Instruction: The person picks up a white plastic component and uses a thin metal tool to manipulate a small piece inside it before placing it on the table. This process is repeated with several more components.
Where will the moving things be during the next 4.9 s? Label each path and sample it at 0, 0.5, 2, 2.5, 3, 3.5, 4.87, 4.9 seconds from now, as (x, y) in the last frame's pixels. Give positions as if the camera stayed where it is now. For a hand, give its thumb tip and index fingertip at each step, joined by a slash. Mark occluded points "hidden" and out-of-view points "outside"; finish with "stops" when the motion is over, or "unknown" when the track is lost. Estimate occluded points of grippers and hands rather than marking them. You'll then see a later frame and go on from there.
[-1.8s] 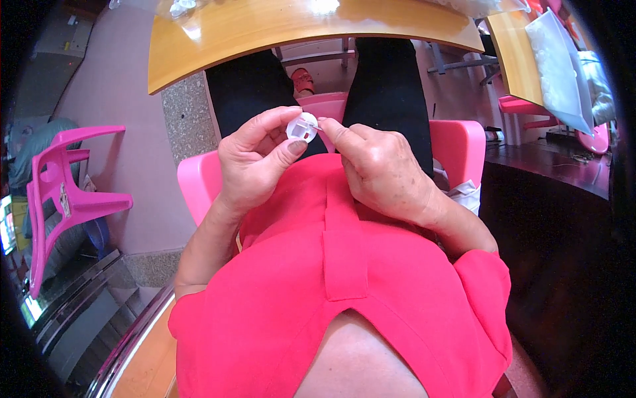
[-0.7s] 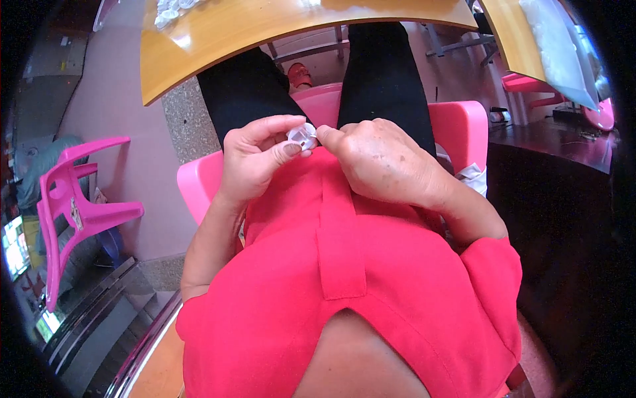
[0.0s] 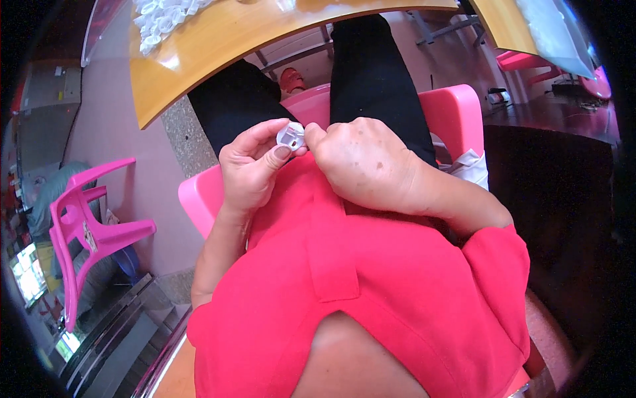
white plastic component: (291, 137) (287, 137) (276, 129) (284, 130) (277, 127) (279, 128) (283, 130) (284, 130)
left hand: (286, 149)/(286, 120) (285, 148)/(283, 117) (282, 143)/(273, 119) (283, 140)/(281, 123) (270, 137)/(268, 116) (280, 138)/(273, 120) (267, 132)/(274, 117) (268, 132)/(275, 117)
right hand: (332, 153)/(328, 139) (328, 146)/(315, 140) (312, 147)/(296, 139) (328, 149)/(318, 134) (316, 151)/(310, 138) (321, 149)/(312, 136) (330, 146)/(310, 119) (330, 146)/(311, 120)

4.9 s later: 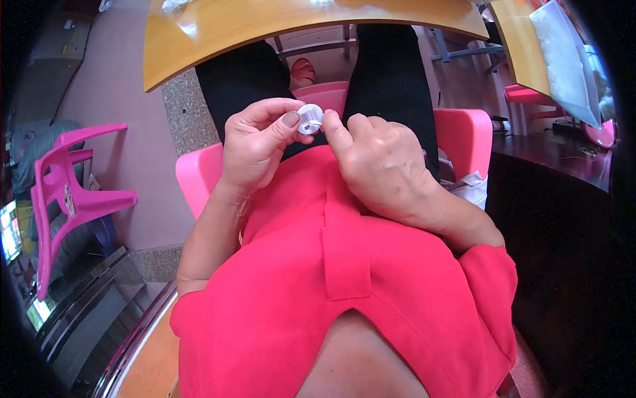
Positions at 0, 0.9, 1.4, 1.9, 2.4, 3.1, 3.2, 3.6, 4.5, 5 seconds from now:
thin metal tool: (317, 123) (314, 107) (312, 105) (318, 104) (324, 100) (322, 102) (323, 103) (323, 111) (321, 94) (326, 94)
left hand: (292, 117)/(302, 103) (281, 114)/(296, 98) (290, 119)/(295, 95) (291, 112)/(297, 101) (290, 109)/(301, 98) (307, 131)/(306, 99) stops
right hand: (351, 144)/(338, 114) (339, 128)/(323, 112) (328, 124)/(322, 114) (323, 121)/(325, 117) (326, 113)/(327, 117) (325, 117)/(320, 115) (326, 117)/(321, 116) (337, 116)/(328, 114) (337, 103)/(340, 111) (336, 103)/(337, 109)

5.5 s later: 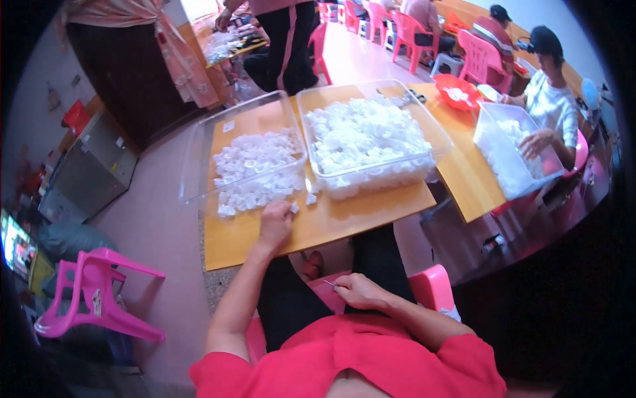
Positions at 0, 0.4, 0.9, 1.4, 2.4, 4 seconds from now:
thin metal tool: (331, 284) (337, 287) (335, 282) (332, 286) (323, 296) (323, 304)
white plastic component: (294, 208) (300, 210) (289, 225) (312, 302) stops
left hand: (292, 213)/(292, 208) (303, 214)/(299, 210) (294, 225)/(292, 224) (319, 309)/(314, 305) (308, 306)/(310, 286) (305, 308)/(309, 291)
right hand: (336, 290)/(336, 290) (342, 292)/(344, 297) (342, 287)/(340, 295) (326, 302)/(324, 310) (327, 306)/(326, 314) (343, 309)/(323, 299)

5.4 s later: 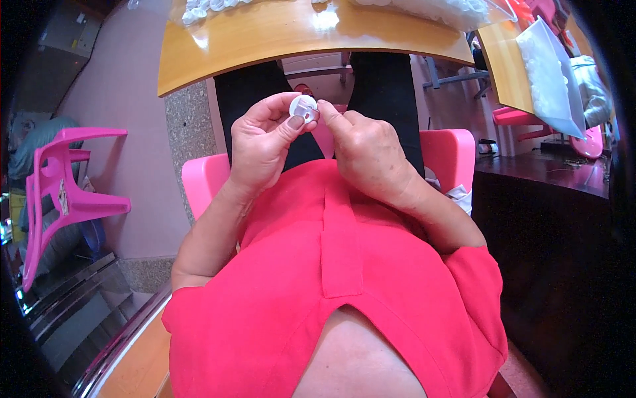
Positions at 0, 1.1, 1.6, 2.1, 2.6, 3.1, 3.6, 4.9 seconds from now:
thin metal tool: (316, 109) (316, 119) (321, 127) (313, 118) (310, 117) (313, 126) hidden (314, 136)
white plastic component: (304, 109) (305, 117) (311, 126) (297, 111) (299, 112) (304, 118) (321, 142) (310, 129)
left hand: (299, 119)/(301, 96) (297, 125)/(304, 102) (307, 134)/(309, 108) (291, 126)/(294, 93) (299, 128)/(295, 95) (308, 137)/(304, 105) (325, 150)/(333, 132) (306, 138)/(320, 111)
right hand: (338, 135)/(328, 105) (342, 142)/(336, 116) (342, 144)/(343, 128) (328, 134)/(314, 131) (323, 134)/(310, 133) (333, 149)/(334, 136) (348, 160)/(345, 143) (344, 155)/(334, 139)

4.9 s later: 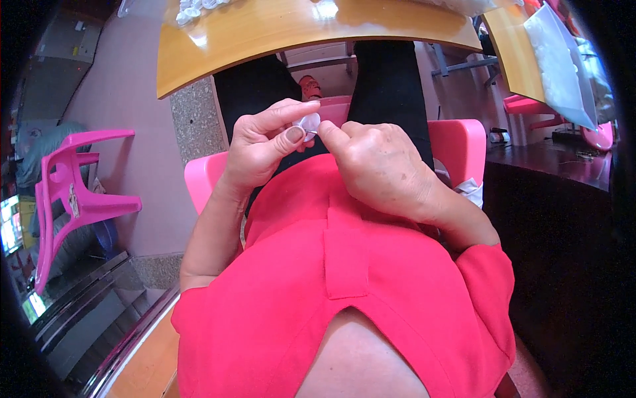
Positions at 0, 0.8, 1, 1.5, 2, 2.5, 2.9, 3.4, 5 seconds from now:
thin metal tool: (314, 132) (341, 98) (339, 100) (335, 105) (337, 95) (367, 58) (344, 81) (318, 116) (319, 99)
white plastic component: (308, 125) (300, 62) (299, 62) outside hidden hidden hidden hidden hidden
white plastic component: hidden outside outside outside outside (341, 82) (327, 119) (295, 104) (305, 100)
left hand: (305, 135)/(318, 106) (280, 63)/(299, 45) (277, 63)/(299, 45) unknown
right hand: (346, 151)/(335, 135) (378, 123)/(365, 106) (373, 122)/(365, 108) (364, 129)/(361, 115) (368, 124)/(364, 108) (364, 80)/(354, 69) (342, 107)/(332, 101) (341, 134)/(317, 103) (351, 123)/(326, 93)

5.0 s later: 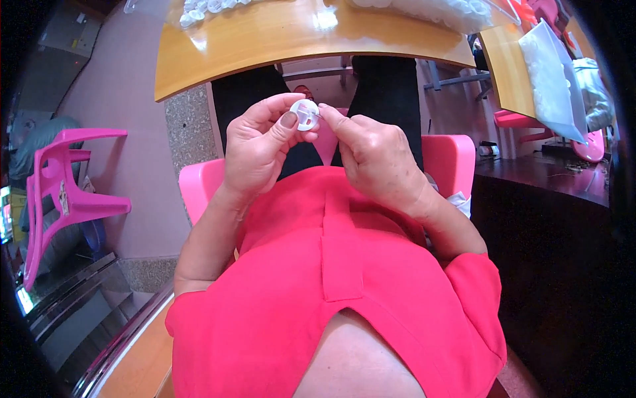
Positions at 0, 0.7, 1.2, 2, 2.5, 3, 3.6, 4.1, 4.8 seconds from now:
thin metal tool: (317, 113) (317, 123) (325, 131) (324, 133) (318, 120) (314, 120) (316, 131) (321, 132) (328, 133)
white plastic component: (304, 114) (308, 125) (316, 131) (316, 133) (302, 113) (303, 115) (308, 123) (319, 139) (312, 129)
left hand: (290, 115)/(302, 96) (302, 126)/(311, 108) (301, 128)/(316, 114) (308, 137)/(317, 110) (299, 124)/(301, 93) (307, 130)/(304, 98) (314, 139)/(312, 107) (324, 150)/(328, 130) (305, 135)/(316, 112)
right hand: (346, 137)/(324, 108) (343, 148)/(333, 123) (357, 157)/(345, 143) (351, 153)/(342, 142) (333, 132)/(318, 134) (332, 140)/(323, 139) (336, 150)/(339, 142) (344, 161)/(348, 154) (362, 153)/(355, 139)

